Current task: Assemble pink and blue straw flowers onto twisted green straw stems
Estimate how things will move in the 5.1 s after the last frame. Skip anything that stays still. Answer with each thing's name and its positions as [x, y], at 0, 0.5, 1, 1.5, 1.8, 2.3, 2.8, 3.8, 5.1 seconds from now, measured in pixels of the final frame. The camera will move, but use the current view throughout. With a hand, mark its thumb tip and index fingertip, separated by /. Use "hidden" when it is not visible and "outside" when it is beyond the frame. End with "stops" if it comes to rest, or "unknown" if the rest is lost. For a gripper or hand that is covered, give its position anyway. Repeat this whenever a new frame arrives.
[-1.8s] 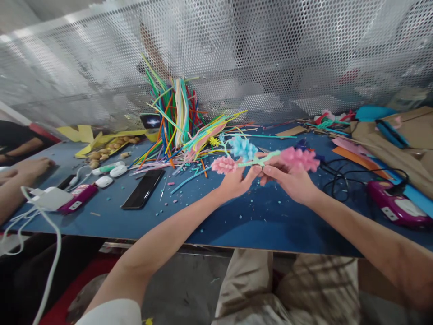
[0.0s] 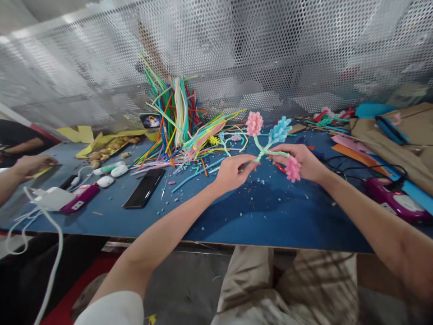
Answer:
pink and blue flower sprig with green stem: [269, 150] [276, 155] [279, 159] [284, 157] [290, 150] [288, 153] [295, 147] [304, 142] [290, 150]
left hand: [258, 163]/[258, 166] [254, 166]/[256, 166] [255, 170]/[257, 168] [260, 168]/[264, 167] [267, 171]/[268, 164] [254, 157]/[258, 158] [265, 174]/[270, 171] [268, 182]/[272, 179] [268, 169]/[269, 157]
right hand: [273, 163]/[268, 155] [271, 159]/[268, 156] [267, 164]/[266, 168] [271, 156]/[272, 160] [279, 149]/[282, 148] [275, 157]/[278, 158] [283, 148]/[285, 153] [289, 144]/[292, 146] [278, 150]/[282, 153]

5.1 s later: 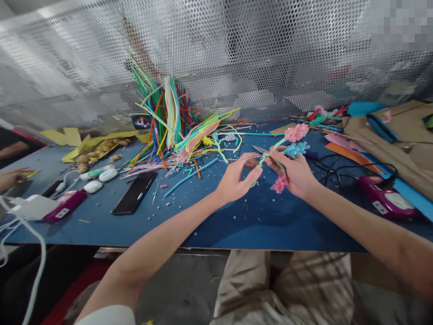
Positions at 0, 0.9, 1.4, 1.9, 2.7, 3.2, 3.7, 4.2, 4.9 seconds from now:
pink and blue flower sprig with green stem: [282, 152] [282, 156] [287, 152] [288, 151] [285, 156] [284, 156] [279, 161] [278, 169] [284, 163]
left hand: [260, 172]/[261, 159] [263, 166]/[262, 170] [268, 176]/[268, 168] [256, 168]/[260, 164] [256, 165]/[257, 164] [258, 170]/[258, 157] [255, 167]/[255, 165] [255, 174]/[254, 178] [260, 175]/[259, 176]
right hand: [270, 152]/[274, 154] [263, 161]/[271, 166] [270, 155]/[276, 158] [271, 156]/[273, 161] [266, 158]/[264, 158] [266, 157]/[268, 163] [260, 165]/[262, 170] [259, 176]/[260, 180] [266, 166]/[270, 172]

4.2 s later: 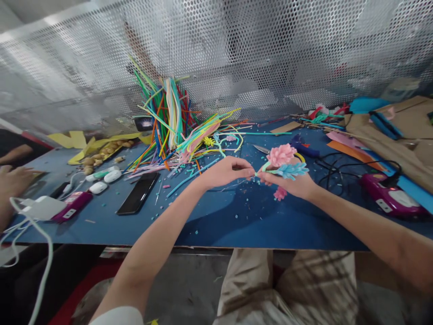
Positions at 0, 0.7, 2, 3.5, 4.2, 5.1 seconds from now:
pink and blue flower sprig with green stem: [279, 167] [285, 161] [282, 167] [291, 159] [287, 158] [282, 162]
left hand: [256, 173]/[255, 177] [262, 174]/[260, 174] [259, 172]/[258, 172] [246, 163]/[251, 162] [255, 166]/[262, 163] [255, 173]/[259, 172]
right hand: [260, 174]/[261, 179] [267, 164]/[271, 171] [269, 174]/[272, 174] [272, 167]/[275, 170] [270, 162]/[273, 167] [262, 176]/[262, 174]

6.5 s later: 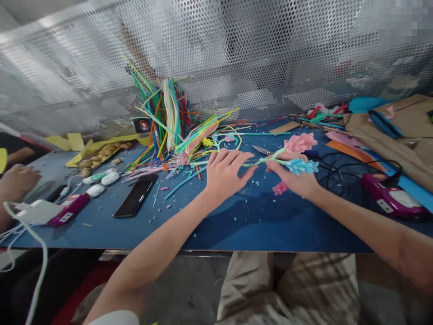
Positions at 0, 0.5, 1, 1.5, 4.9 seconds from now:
pink and blue flower sprig with green stem: [288, 160] [283, 163] [284, 165] [282, 164] [280, 169]
left hand: [255, 167]/[253, 157] [255, 168]/[255, 166] [257, 170]/[255, 168] [257, 173]/[256, 173] [257, 170]/[255, 175]
right hand: [268, 161]/[266, 168] [262, 168]/[262, 173] [260, 168]/[260, 166] [264, 172]/[265, 172] [265, 171]/[269, 173]

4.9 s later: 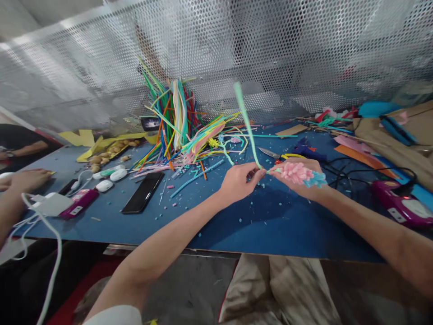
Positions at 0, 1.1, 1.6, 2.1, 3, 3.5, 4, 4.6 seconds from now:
pink and blue flower sprig with green stem: [288, 172] [299, 164] [300, 166] [301, 163] [303, 172] [294, 172] [323, 156] [306, 165]
left hand: [265, 172]/[261, 177] [262, 172]/[266, 168] [264, 170]/[268, 169] [261, 169]/[265, 165] [265, 173]/[266, 168] [265, 174]/[267, 169] [271, 178]/[270, 158] [268, 181]/[271, 174]
right hand: [273, 173]/[277, 176] [272, 168]/[270, 172] [272, 168]/[272, 170] [272, 169]/[271, 173] [273, 170]/[272, 171] [275, 171]/[274, 173] [287, 159]/[287, 160] [272, 178]/[271, 178]

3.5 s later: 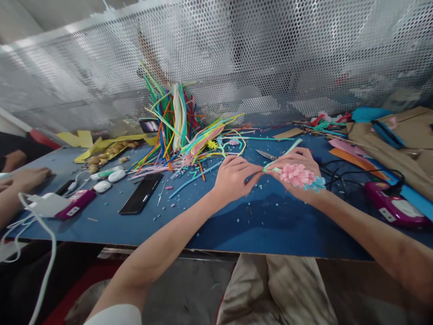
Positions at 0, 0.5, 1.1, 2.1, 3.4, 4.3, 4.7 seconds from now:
pink and blue flower sprig with green stem: [290, 173] [316, 157] [300, 166] [296, 163] [291, 165] [282, 169] [297, 154]
left hand: [262, 175]/[264, 170] [268, 178]/[266, 159] [265, 181]/[267, 174] [261, 173]/[264, 171] [253, 167]/[254, 165] [255, 170]/[257, 169] [259, 181]/[262, 182]
right hand: [272, 173]/[271, 174] [283, 160]/[282, 162] [268, 179]/[268, 179] [275, 162]/[276, 163] [273, 169]/[275, 172] [273, 172]/[276, 173] [279, 159]/[279, 163]

